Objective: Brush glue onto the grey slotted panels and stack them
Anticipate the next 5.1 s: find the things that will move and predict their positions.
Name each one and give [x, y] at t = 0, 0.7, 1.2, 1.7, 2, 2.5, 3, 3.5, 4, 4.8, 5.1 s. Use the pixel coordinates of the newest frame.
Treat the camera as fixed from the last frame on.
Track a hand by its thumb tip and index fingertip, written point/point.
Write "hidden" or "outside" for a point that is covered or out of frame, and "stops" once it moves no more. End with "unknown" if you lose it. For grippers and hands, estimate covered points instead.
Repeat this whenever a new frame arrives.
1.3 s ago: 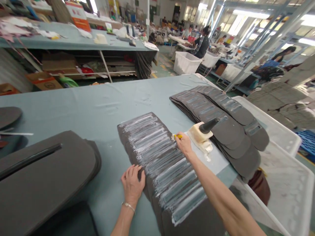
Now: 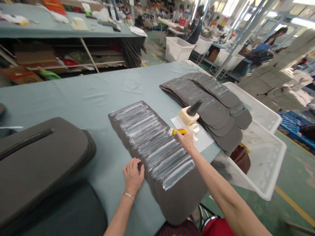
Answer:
yellow glue brush: [178, 132] [181, 156] [188, 143] [166, 168] [201, 153] [201, 157] [195, 165] [174, 174] [189, 157] [168, 177] [186, 160]
left hand: [142, 165]/[141, 160] [149, 176]/[148, 169] [149, 175]/[148, 170] [155, 182]/[152, 174] [154, 182]/[152, 174] [154, 182]/[150, 175] [161, 191]/[160, 184] [161, 191]/[160, 184] [160, 192]/[160, 185] stops
right hand: [179, 131]/[178, 131] [182, 158]/[180, 157] [188, 144]/[186, 143] [171, 166]/[169, 164] [198, 157]/[194, 153] [198, 161]/[196, 156] [199, 163]/[198, 162] [178, 175]/[175, 174] [190, 159]/[188, 158] [171, 179]/[168, 179] [187, 162]/[185, 161]

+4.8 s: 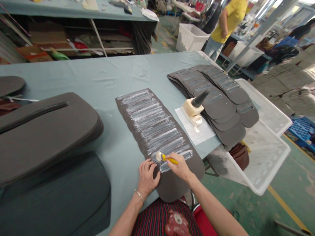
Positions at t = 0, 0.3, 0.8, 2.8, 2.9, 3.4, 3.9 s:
yellow glue brush: [167, 158] [186, 146] [197, 147] [190, 135] [192, 134] [234, 142] [263, 101]
bunch of glue-streaked grey panels: [169, 156] [169, 156] [169, 156] [166, 158] [167, 159] [205, 158] [230, 119]
left hand: [158, 171]/[158, 166] [158, 171]/[157, 167] [158, 170]/[157, 166] [156, 158]/[149, 148] [158, 159]/[151, 148] [194, 159]/[194, 147] [232, 118]/[229, 109]
right hand: [170, 159]/[166, 159] [187, 148]/[185, 147] [193, 151]/[191, 148] [184, 142]/[183, 140] [184, 143]/[183, 141] [223, 149]/[221, 147] [252, 109]/[251, 108]

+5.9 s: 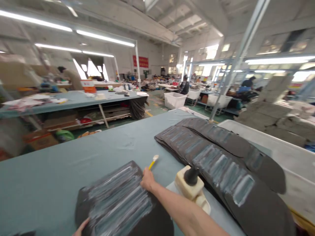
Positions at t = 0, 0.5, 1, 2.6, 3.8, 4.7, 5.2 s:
yellow glue brush: [152, 165] [209, 152] [277, 137] hidden hidden outside [232, 224]
bunch of glue-streaked grey panels: [121, 206] [193, 191] [285, 170] outside stops

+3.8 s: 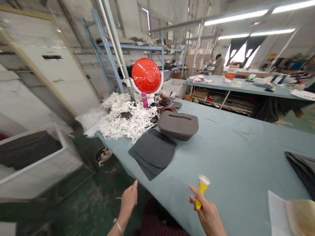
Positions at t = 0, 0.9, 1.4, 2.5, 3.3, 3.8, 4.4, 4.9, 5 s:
yellow glue brush: [201, 191] [281, 223] outside hidden [187, 110] [164, 107] [201, 112] [179, 117] [166, 114]
dark green fabric piece: [156, 149] [164, 151] [221, 175] [222, 172] [215, 170] [212, 169] stops
left hand: [137, 182]/[137, 195] [181, 153]/[178, 152] [220, 181]/[218, 171] [205, 166]/[204, 160] [173, 125]/[172, 116] [175, 124]/[176, 120] [175, 123]/[177, 118] [169, 110]/[172, 110] [166, 108]/[169, 108]
right hand: [192, 198]/[190, 188] [277, 218]/[276, 221] outside unknown

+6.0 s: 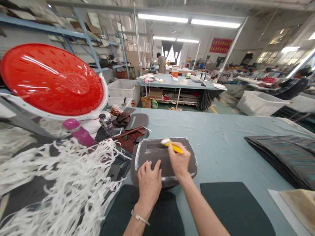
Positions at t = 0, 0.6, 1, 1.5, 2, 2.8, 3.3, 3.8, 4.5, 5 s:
yellow glue brush: [172, 146] [205, 157] [205, 161] [202, 166] [247, 185] [273, 196] [267, 193] [267, 192] [266, 191] [271, 189]
grey slotted panel: [163, 161] [163, 161] [157, 164] [158, 163] [204, 183] [239, 218] [241, 214] [239, 211] [238, 207] [243, 207]
left hand: [158, 170]/[159, 162] [174, 163]/[175, 157] [192, 154]/[182, 152] [183, 153]/[179, 154] [217, 184]/[214, 167] [221, 214]/[209, 208] [218, 211]/[211, 200] [214, 206]/[209, 196] [212, 200]/[208, 191] [212, 202]/[205, 193]
right hand: [172, 146]/[171, 146] [202, 155]/[199, 152] [199, 163]/[195, 160] [193, 170]/[190, 167] [244, 181]/[237, 181] [265, 201]/[262, 200] [257, 196]/[257, 196] [256, 195]/[258, 195] [258, 195]/[258, 195] [261, 195]/[262, 194]

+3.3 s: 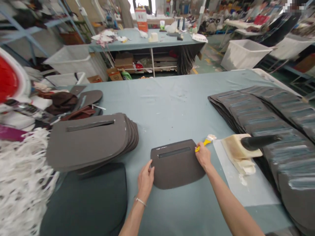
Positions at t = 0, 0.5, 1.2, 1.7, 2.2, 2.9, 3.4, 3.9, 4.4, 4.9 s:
yellow glue brush: [205, 143] [205, 142] [205, 142] [207, 140] [159, 164] [183, 161] [211, 156] [164, 137] [8, 148] [104, 113]
grey slotted panel: [178, 164] [176, 162] [175, 160] [175, 160] [159, 149] stops
dark green fabric piece: [86, 202] [86, 202] [86, 202] [86, 202] [92, 209] [149, 189] [179, 179] [5, 229] stops
left hand: [153, 168]/[151, 161] [152, 164]/[151, 158] [152, 160]/[151, 154] [148, 163]/[145, 157] [120, 193]/[121, 190] [130, 183]/[123, 178] [158, 172]/[155, 164] [97, 166]/[94, 158] [79, 163]/[76, 153] [80, 161]/[77, 151]
right hand: [196, 148]/[197, 147] [196, 147]/[198, 146] [197, 146]/[199, 146] [198, 146]/[200, 145] [148, 176]/[154, 174] [178, 172]/[175, 170] [204, 163]/[201, 158] [159, 141]/[162, 133] [3, 145]/[12, 144] [99, 110]/[104, 112]

